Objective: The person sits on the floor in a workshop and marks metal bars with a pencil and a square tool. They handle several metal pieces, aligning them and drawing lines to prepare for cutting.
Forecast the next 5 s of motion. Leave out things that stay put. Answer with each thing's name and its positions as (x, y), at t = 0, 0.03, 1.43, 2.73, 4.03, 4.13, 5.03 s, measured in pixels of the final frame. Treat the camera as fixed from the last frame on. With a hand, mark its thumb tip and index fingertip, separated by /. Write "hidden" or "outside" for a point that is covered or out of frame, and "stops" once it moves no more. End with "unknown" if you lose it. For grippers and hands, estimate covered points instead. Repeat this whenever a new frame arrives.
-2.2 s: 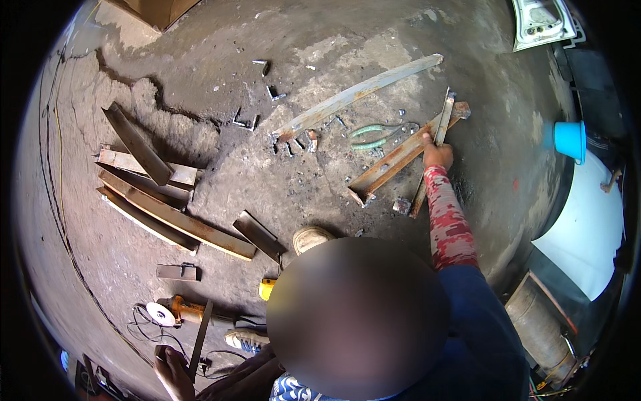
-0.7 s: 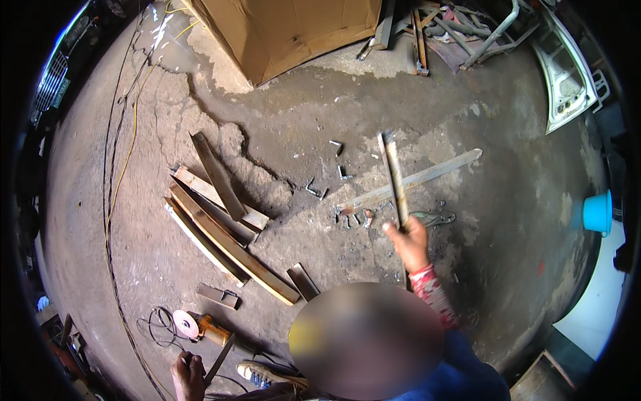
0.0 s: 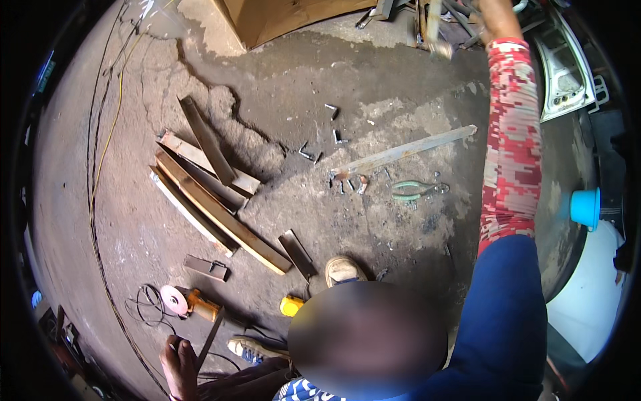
steel try square: (209, 339) (209, 339) (225, 335) (253, 289) stops
short flat steel offcut: (205, 268) (205, 268) (205, 268) (202, 262) (418, 37) hidden hidden
left hand: (183, 337)/(189, 344) (182, 338)/(188, 350) (193, 321)/(214, 327) (228, 264)/(216, 280) (269, 301)/(272, 303) (271, 300)/(272, 303) (288, 259)/(284, 252)
right hand: outside/(462, 4) outside (282, 225)/(274, 217) (321, 204)/(318, 199) (442, 63)/(433, 64) (426, 77)/(427, 76) (387, 164)/(391, 156)

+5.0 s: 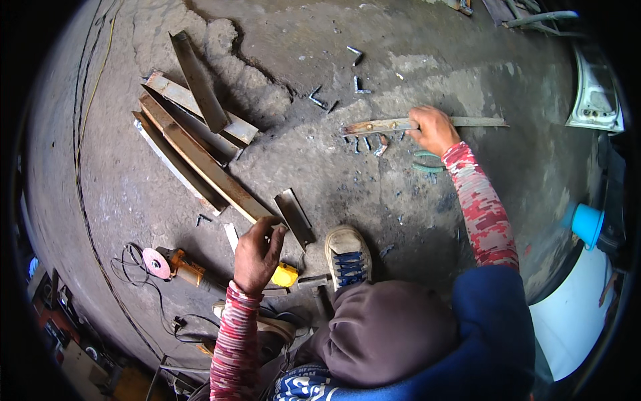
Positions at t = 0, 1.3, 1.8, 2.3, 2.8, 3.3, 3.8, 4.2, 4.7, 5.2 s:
short dark angle iron offcut: (294, 218) (294, 218) (294, 218) (294, 218) (294, 218) (283, 207) (332, 187) hidden hidden hidden
long grey metal bar: (423, 123) (310, 181) (337, 201) (213, 182) (169, 217) (196, 174) (215, 159) (256, 160) (342, 95) (335, 170)
green-handled pliers: (429, 163) (441, 167) (447, 250) (471, 224) (249, 224) (236, 260) stops
thin steel chisel: hidden hidden (412, 283) (470, 211) (228, 203) (217, 242) stops
left hand: (283, 230)/(278, 221) (231, 264)/(222, 264) (245, 270)/(238, 267) (221, 286)/(211, 286) (203, 298)/(199, 298) (216, 300)/(212, 300) (219, 288)/(216, 293) (255, 277)/(248, 282) (265, 213)/(269, 203) (100, 312)/(104, 302)
right hand: (409, 130)/(416, 122) (445, 171)/(450, 167) (442, 250)/(446, 249) (464, 220)/(464, 220) (228, 231)/(240, 229) (284, 228)/(294, 208) (337, 203)/(337, 193) (319, 168)/(330, 141) (359, 143)/(364, 115) (380, 214)/(389, 202)

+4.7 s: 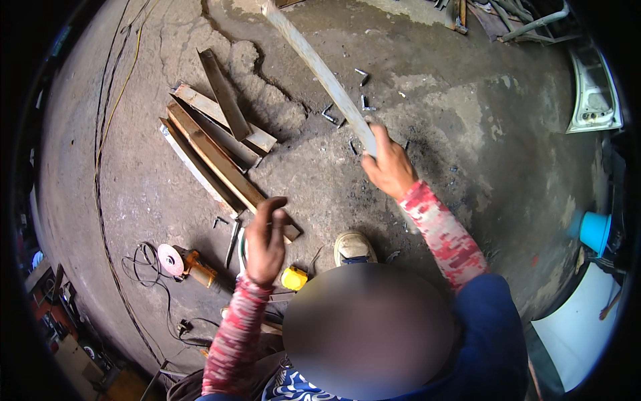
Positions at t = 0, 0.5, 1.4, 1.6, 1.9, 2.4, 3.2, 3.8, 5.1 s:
long grey metal bar: (349, 108) (343, 179) (412, 69) (356, 116) (342, 171) (421, 80) (474, 66) (469, 60) (445, 176)
left hand: (281, 210)/(284, 203) (109, 293)/(114, 285) (110, 333)/(120, 330) (115, 336)/(124, 332) (111, 329)/(123, 328) (113, 330)/(125, 328) (113, 322)/(126, 320) (117, 319)/(131, 319) (137, 322)/(148, 327)
right hand: (366, 154)/(370, 128) (387, 223)/(395, 212) (440, 105)/(448, 110) (403, 174)/(410, 181) (376, 220)/(390, 210) (441, 119)/(450, 134) (477, 79)/(479, 106) (468, 66)/(471, 90) (443, 233)/(441, 239)

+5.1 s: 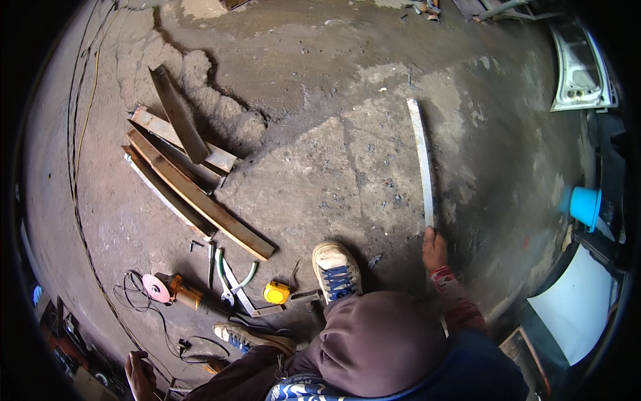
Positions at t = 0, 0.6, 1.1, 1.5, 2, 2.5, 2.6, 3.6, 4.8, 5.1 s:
long grey metal bar: (425, 168) (454, 90) (425, 58) (435, 97) (385, 76) (342, 80) (368, 69) (420, 73) outside hidden
left hand: (137, 355)/(148, 357) (139, 359)/(149, 359) (139, 353)/(148, 353) (145, 358)/(154, 360) (144, 356)/(152, 355) (143, 357)/(152, 357) (144, 358)/(153, 357) (134, 353)/(146, 358) (136, 332)/(143, 336) (139, 337)/(147, 342)
right hand: (426, 229)/(425, 233) (453, 93)/(451, 123) (415, 38)/(415, 61) (431, 79)/(423, 95) (381, 50)/(376, 72) (340, 92)/(355, 111) (362, 78)/(373, 97) (400, 34)/(401, 57) outside (420, 83)/(455, 69)

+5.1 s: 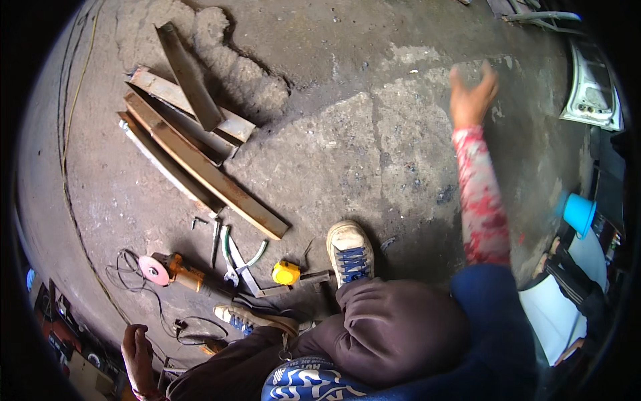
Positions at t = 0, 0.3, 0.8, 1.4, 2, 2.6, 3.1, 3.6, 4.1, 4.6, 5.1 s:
small grey metal sliver: (388, 243) (388, 243) (388, 243) (400, 235) (354, 227) (257, 208) hidden hidden hidden hidden hidden
left hand: (138, 327)/(146, 332) (130, 305)/(138, 307) (170, 315)/(176, 319) (191, 364)/(197, 364) (193, 390)/(190, 379) outside outside outside outside outside outside
right hand: (453, 72)/(488, 65) (434, 226)/(457, 214) (402, 246)/(409, 241) (410, 233)/(414, 230) (396, 231)/(401, 227) (258, 213)/(268, 188) (210, 215)/(217, 207) (546, 113)/(577, 94) (362, 351)/(375, 377) (379, 377)/outside (315, 328)/(286, 279)

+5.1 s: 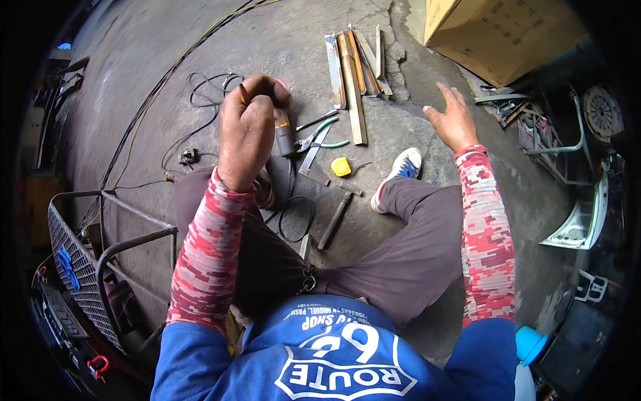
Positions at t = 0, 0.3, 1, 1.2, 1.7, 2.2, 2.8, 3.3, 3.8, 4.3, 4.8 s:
steel try square: (311, 155) (311, 155) (311, 155) (311, 155) (317, 152) (308, 180) (121, 155) (192, 181) (248, 195) (291, 172) (270, 183)
yellow pencil: (243, 95) (346, 175) (329, 181) (301, 179) (306, 174) hidden hidden hidden (229, 232) (234, 206) (233, 219)
long rusty angle bar: (353, 88) (353, 88) (353, 88) (353, 88) (352, 89) (363, 112) (471, 20) (371, 197) (336, 176) (354, 196) (335, 195)
left hand: (268, 98)/(287, 89) (364, 197)/(334, 189) (332, 192)/(318, 192) (307, 184)/(299, 189) (312, 178)/(300, 176) (310, 192)/(302, 195) (188, 196)/(202, 182) (186, 249)/(198, 241) (262, 234)/(264, 228) (265, 199)/(258, 204) (253, 215)/(263, 221)
right hand: (425, 110)/(440, 84) (417, 136)/(430, 107) (413, 127)/(427, 99) (408, 140)/(420, 125) (351, 124)/(370, 115) (356, 132)/(364, 132) (472, 129)/(487, 124) (429, 234)/(440, 216) (381, 206)/(386, 184) (278, 188)/(324, 191) (274, 189)/(308, 190)

